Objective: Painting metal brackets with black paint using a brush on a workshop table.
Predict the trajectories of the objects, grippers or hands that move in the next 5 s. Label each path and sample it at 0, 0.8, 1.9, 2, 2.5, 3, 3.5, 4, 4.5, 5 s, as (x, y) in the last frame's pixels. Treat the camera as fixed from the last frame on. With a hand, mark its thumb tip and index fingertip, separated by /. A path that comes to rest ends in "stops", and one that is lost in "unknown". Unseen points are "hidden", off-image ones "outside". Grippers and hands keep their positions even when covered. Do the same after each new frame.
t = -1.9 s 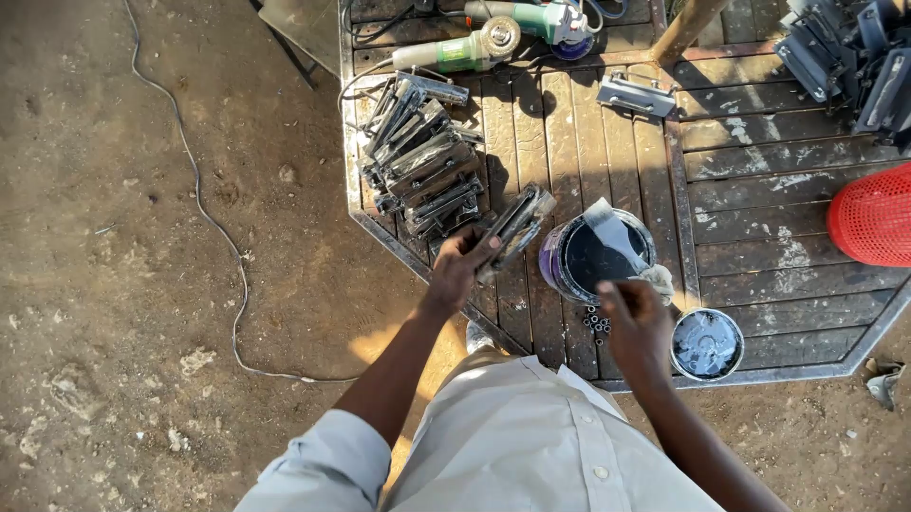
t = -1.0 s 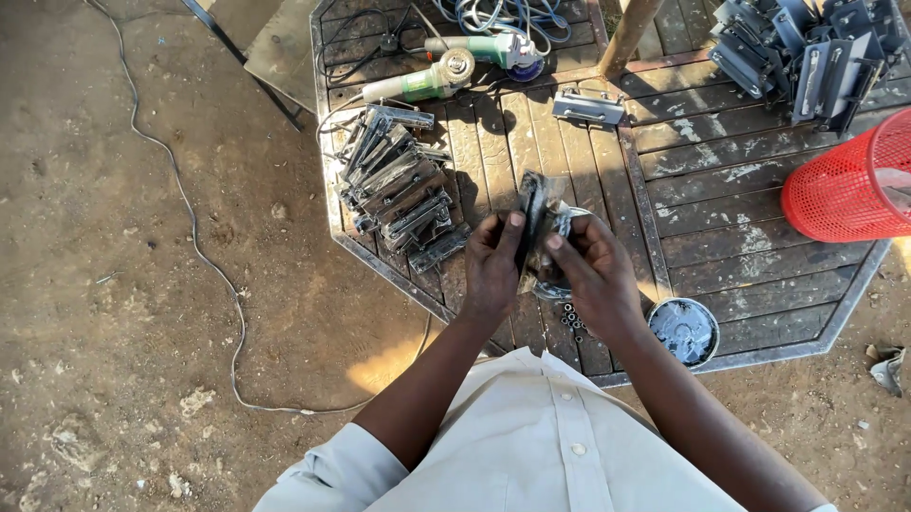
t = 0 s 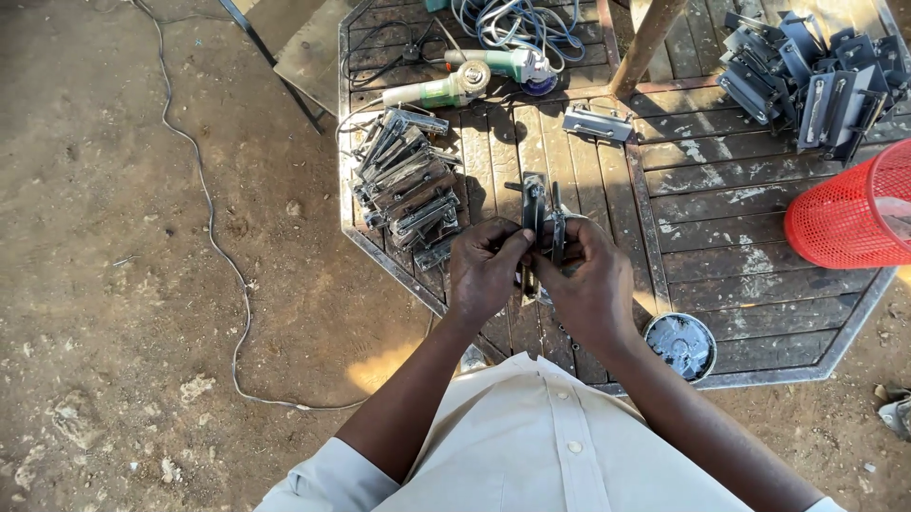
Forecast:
flat metal bracket: (532, 230) (586, 269) (573, 294) (566, 296) (596, 273) (571, 262) (538, 270) (503, 277) (488, 280) (485, 281)
paintbrush with rag-wrapped handle: (578, 235) (578, 235) (578, 235) (578, 235) (578, 235) (578, 235) (578, 235) (584, 253) (598, 244) (614, 263)
thin metal handle with bolts: (557, 228) (620, 283) (632, 241) (621, 246) stops
left hand: (528, 229)/(534, 245) (583, 267)/(577, 264) (566, 295)/(568, 305) (557, 295)/(563, 305) (587, 269)/(596, 264) (515, 257)/(550, 282) (511, 284)/(526, 305) (480, 292)/(495, 312) (468, 295)/(483, 312) (467, 295)/(481, 313)
right hand: (533, 250)/(550, 236) (597, 316)/(603, 295) (635, 252)/(636, 249) (630, 265)/(630, 256) (613, 303)/(614, 277) (597, 273)/(602, 282) (614, 276)/(635, 256) (605, 281)/(625, 285) (628, 253)/(639, 255) (626, 265)/(640, 260)

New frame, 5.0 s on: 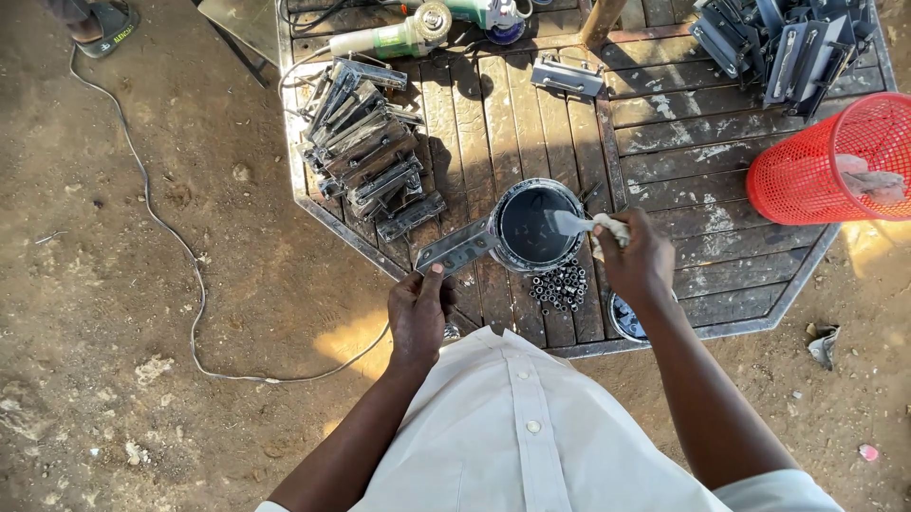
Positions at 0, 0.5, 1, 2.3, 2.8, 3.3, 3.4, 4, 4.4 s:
flat metal bracket: (455, 250) (460, 252) (484, 233) stops
paintbrush with rag-wrapped handle: (587, 225) (563, 228) (590, 230) (584, 225) (595, 219) (551, 222) (577, 219) (534, 237) (581, 223)
left hand: (437, 266)/(452, 283) (444, 268)/(460, 285) (464, 247)/(474, 266) (448, 252)/(452, 264) (450, 253)/(453, 260) (447, 248)/(453, 256) (451, 251)/(453, 261) stops
right hand: (598, 227)/(612, 222) (566, 232)/(577, 225) (631, 231)/(629, 226) (637, 219)/(633, 226) (636, 212)/(635, 215) (582, 208)/(581, 212) (616, 209)/(615, 215) (572, 218)/(566, 227) (628, 218)/(625, 222)

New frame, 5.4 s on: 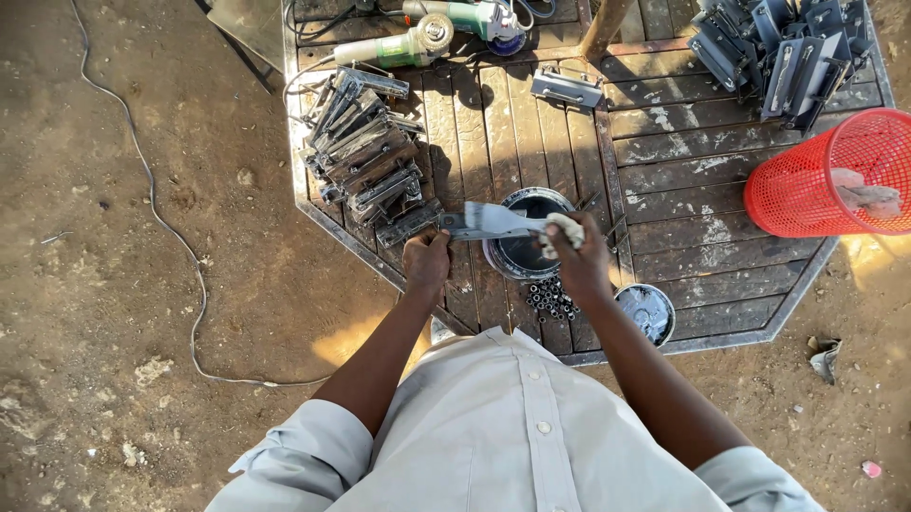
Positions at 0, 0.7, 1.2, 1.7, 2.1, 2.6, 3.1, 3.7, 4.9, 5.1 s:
flat metal bracket: (478, 228) (489, 213) (492, 213) (494, 212) (493, 214) (493, 214) (491, 213) (480, 228) (494, 227) (496, 226)
paintbrush with rag-wrapped handle: (518, 223) (526, 196) (507, 169) (500, 170) (505, 170) (584, 237) (599, 241) (610, 220) (528, 218) (559, 197)
left hand: (443, 233)/(450, 242) (450, 202)/(452, 213) (465, 202)/(463, 219) (456, 192)/(459, 208) (451, 195)/(454, 207) (452, 199)/(451, 211) (446, 199)/(446, 211) (456, 240)/(459, 248) (453, 246)/(447, 245) (455, 252)/(448, 249)
right hand: (542, 226)/(549, 221) (546, 201)/(539, 191) (521, 164)/(515, 147) (519, 165)/(515, 154) (528, 164)/(540, 158) (617, 248)/(627, 246) (633, 248)/(643, 244) (652, 237)/(650, 243) (546, 200)/(562, 196) (581, 192)/(591, 186)

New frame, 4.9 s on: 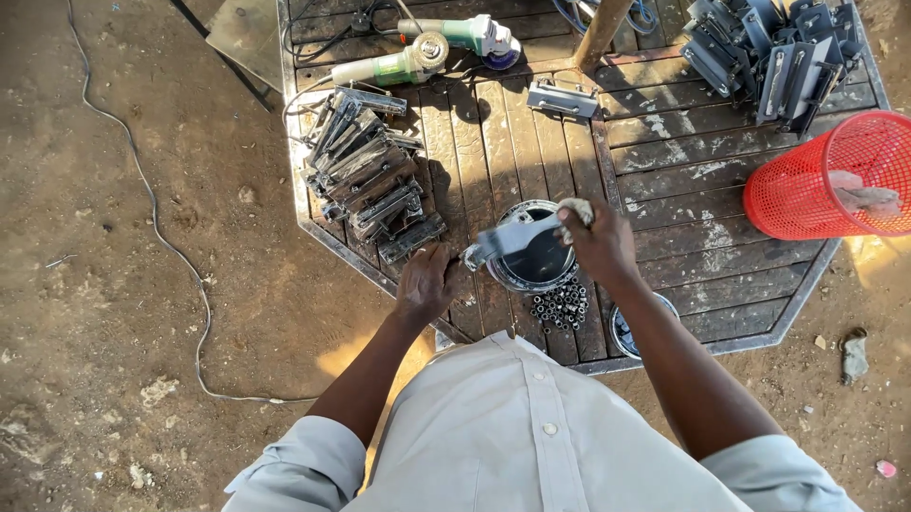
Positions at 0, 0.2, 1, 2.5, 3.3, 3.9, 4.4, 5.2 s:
paintbrush with rag-wrapped handle: (531, 230) (562, 209) (565, 244) (543, 275) (544, 240) (542, 238) (542, 235) (566, 219)
left hand: (457, 260)/(451, 259) (459, 266)/(452, 263) (457, 272)/(450, 278) (457, 266)/(450, 271) (459, 270)/(452, 273) (460, 269)/(450, 274) (456, 265)/(448, 268) (456, 263)/(453, 266)
right hand: (548, 213)/(564, 208) (583, 204)/(592, 197) (569, 243)/(579, 240) (555, 279)/(547, 272) (580, 225)/(584, 232) (570, 227)/(576, 231) (570, 222)/(576, 218) (597, 210)/(600, 213)

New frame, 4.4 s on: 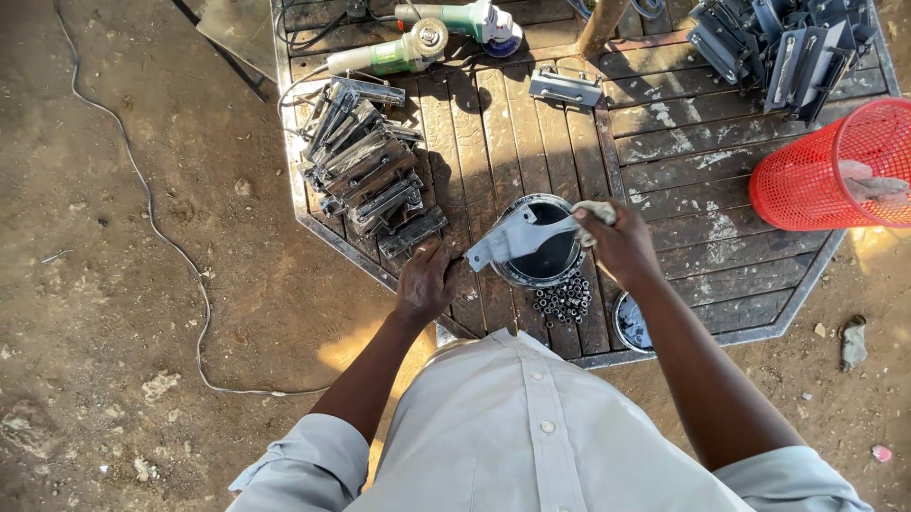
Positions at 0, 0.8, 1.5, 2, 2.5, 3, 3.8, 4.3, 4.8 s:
paintbrush with rag-wrapped handle: (545, 232) (569, 215) (575, 223) (585, 237) (596, 249) (595, 261) (576, 243) (565, 240) (572, 264)
left hand: (458, 263)/(449, 266) (457, 261)/(454, 263) (459, 268)/(449, 275) (461, 268)/(449, 274) (470, 256)/(469, 252) (463, 250)/(466, 257) (484, 263)/(479, 264) (480, 267)/(479, 267) (474, 268)/(476, 266)
right hand: (574, 219)/(579, 214) (601, 206)/(604, 208) (615, 215)/(622, 224) (622, 242)/(620, 249) (639, 263)/(639, 272) (637, 275)/(638, 281) (576, 241)/(586, 238) (566, 237)/(578, 232) (598, 280)/(589, 262)

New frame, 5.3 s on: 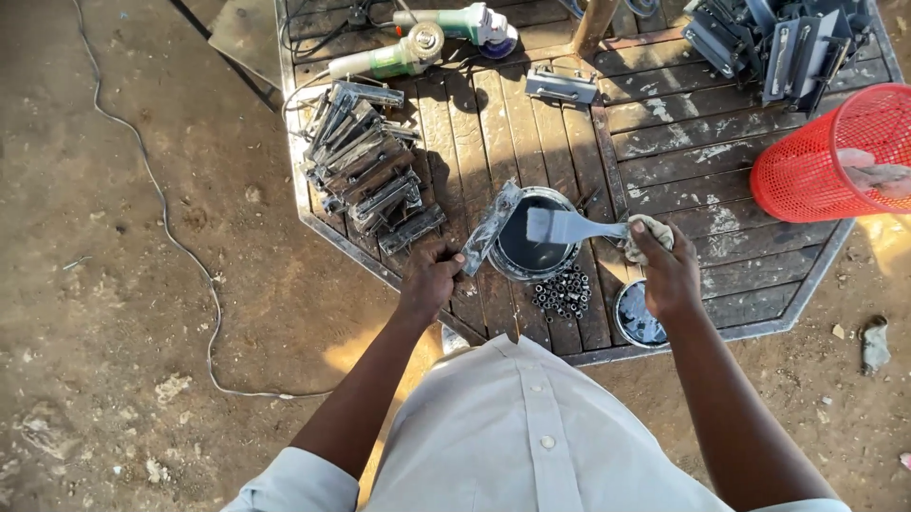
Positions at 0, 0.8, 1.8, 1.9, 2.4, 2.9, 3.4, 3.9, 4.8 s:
flat metal bracket: (491, 226) (503, 227) (504, 231) (505, 226) (508, 228) (527, 216) (535, 215) (523, 216) (524, 208)
paintbrush with rag-wrapped handle: (587, 229) (547, 227) (579, 207) (606, 198) (617, 199) (565, 232) (581, 212) (622, 198) (562, 228)
left hand: (459, 254)/(466, 258) (470, 249)/(474, 253) (475, 250)/(480, 247) (472, 249)/(478, 246) (471, 250)/(476, 249) (485, 239)/(488, 239) (497, 234)/(499, 231) (491, 236)/(493, 235) (487, 235)/(488, 236)
right hand: (635, 226)/(638, 227) (584, 213)/(588, 211) (619, 197)/(622, 194) (643, 196)/(646, 200) (666, 199)/(669, 204) (608, 214)/(612, 216) (620, 199)/(622, 202) (667, 193)/(669, 200) (602, 215)/(607, 212)

